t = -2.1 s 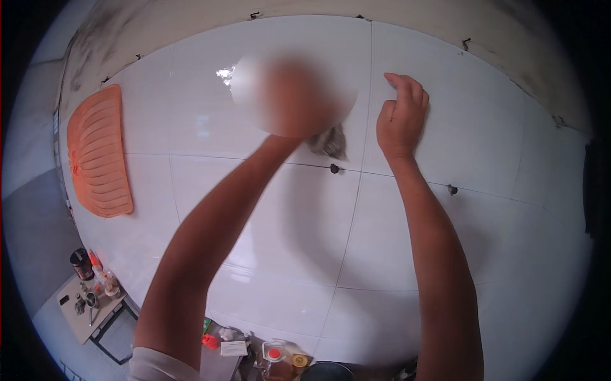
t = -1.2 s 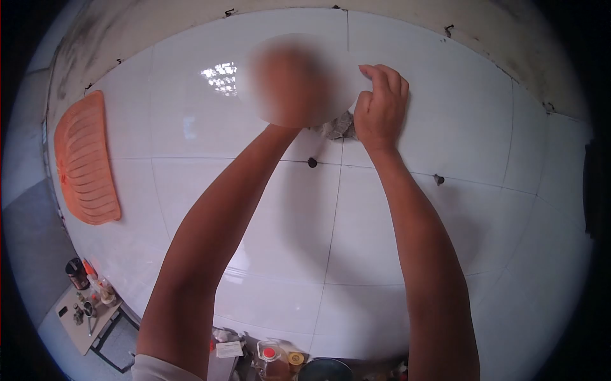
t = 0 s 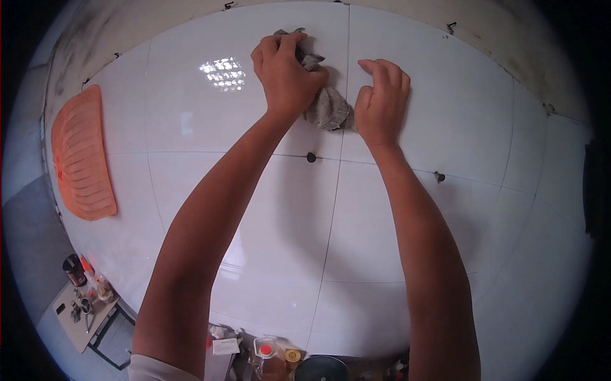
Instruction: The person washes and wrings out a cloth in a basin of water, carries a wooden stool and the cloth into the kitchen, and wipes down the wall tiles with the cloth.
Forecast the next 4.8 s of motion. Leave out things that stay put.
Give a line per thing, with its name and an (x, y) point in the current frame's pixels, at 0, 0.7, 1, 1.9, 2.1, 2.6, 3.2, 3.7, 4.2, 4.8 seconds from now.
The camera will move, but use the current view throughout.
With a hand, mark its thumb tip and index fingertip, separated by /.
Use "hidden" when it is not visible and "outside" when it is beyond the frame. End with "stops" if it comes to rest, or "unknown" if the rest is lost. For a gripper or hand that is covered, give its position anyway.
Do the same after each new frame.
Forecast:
grey cloth: (323, 98) (348, 142) (257, 147) (292, 140) (239, 78) (333, 261) (350, 261) (258, 200) (290, 208) (266, 259)
left hand: (317, 70)/(300, 39) (339, 119)/(358, 90) (241, 141)/(243, 116) (265, 119)/(262, 117) (216, 55)/(224, 55) (331, 247)/(343, 224) (350, 239)/(357, 215) (240, 179)/(229, 155) (282, 189)/(269, 159) (262, 247)/(255, 223)

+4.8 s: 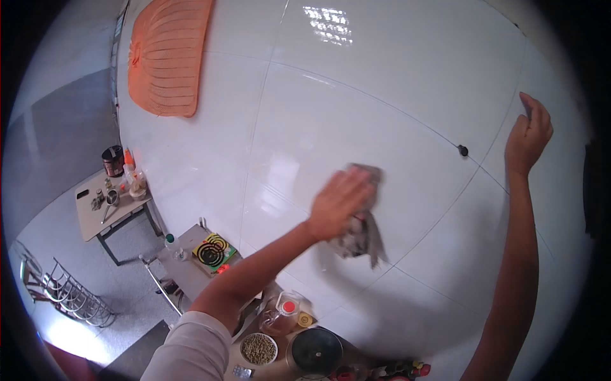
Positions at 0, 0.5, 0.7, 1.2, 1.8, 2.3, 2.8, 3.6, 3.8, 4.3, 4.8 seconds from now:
grey cloth: (359, 225) (279, 210) (360, 251) (294, 221) (384, 274) (298, 229) (355, 261) (341, 271) (310, 261) (303, 257) (299, 257)
left hand: (358, 210)/(366, 184) (290, 196)/(273, 183) (364, 244)/(359, 225) (285, 207)/(272, 189) (376, 263)/(390, 247) (302, 217)/(280, 202) (351, 254)/(354, 234) (340, 268)/(330, 247) (302, 252)/(284, 239) (302, 245)/(278, 239) (299, 245)/(274, 238)
right hand: (526, 115)/(522, 95) (525, 111)/(520, 92) (526, 112)/(521, 93) (524, 111)/(520, 92) (525, 111)/(521, 90) (525, 109)/(521, 89) (526, 107)/(520, 89) (525, 106)/(522, 84) (525, 106)/(522, 85) (525, 103)/(524, 83) (523, 99)/(527, 99)

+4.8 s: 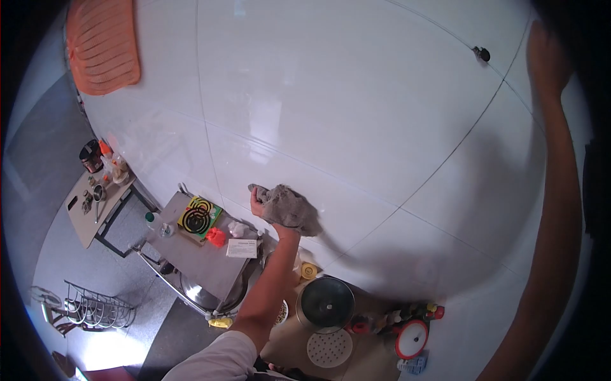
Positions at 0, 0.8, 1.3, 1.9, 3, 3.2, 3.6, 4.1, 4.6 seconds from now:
grey cloth: (285, 207) (286, 209) (285, 207) (304, 201) (304, 203) (306, 200) (306, 200) (311, 203) (296, 196)
left hand: (283, 193)/(254, 190) (282, 196)/(258, 190) (277, 198)/(259, 192) (305, 187)/(265, 179) (311, 189)/(267, 179) (309, 188)/(266, 178) (309, 187)/(267, 178) (316, 190)/(286, 181) (301, 190)/(278, 172)

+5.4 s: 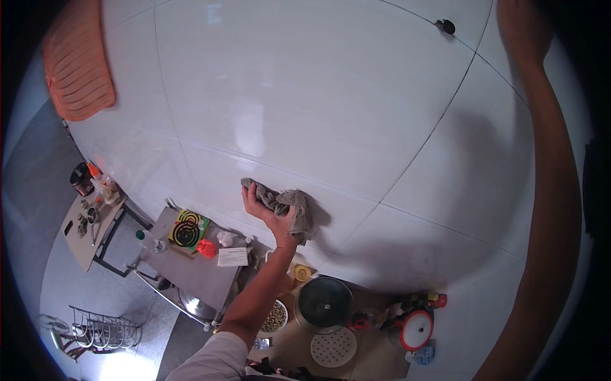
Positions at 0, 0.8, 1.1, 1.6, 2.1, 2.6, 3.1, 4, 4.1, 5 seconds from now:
grey cloth: (287, 204) (286, 205) (284, 208) (287, 201) (284, 201) (281, 205) (277, 209) (294, 209) (249, 194) (228, 186)
left hand: (292, 198)/(251, 185) (288, 202)/(250, 185) (288, 205)/(251, 186) (285, 193)/(247, 184) (286, 196)/(248, 185) (283, 199)/(247, 184) (271, 201)/(242, 190) (288, 206)/(286, 183) (245, 189)/(231, 165) (221, 181)/(198, 167)

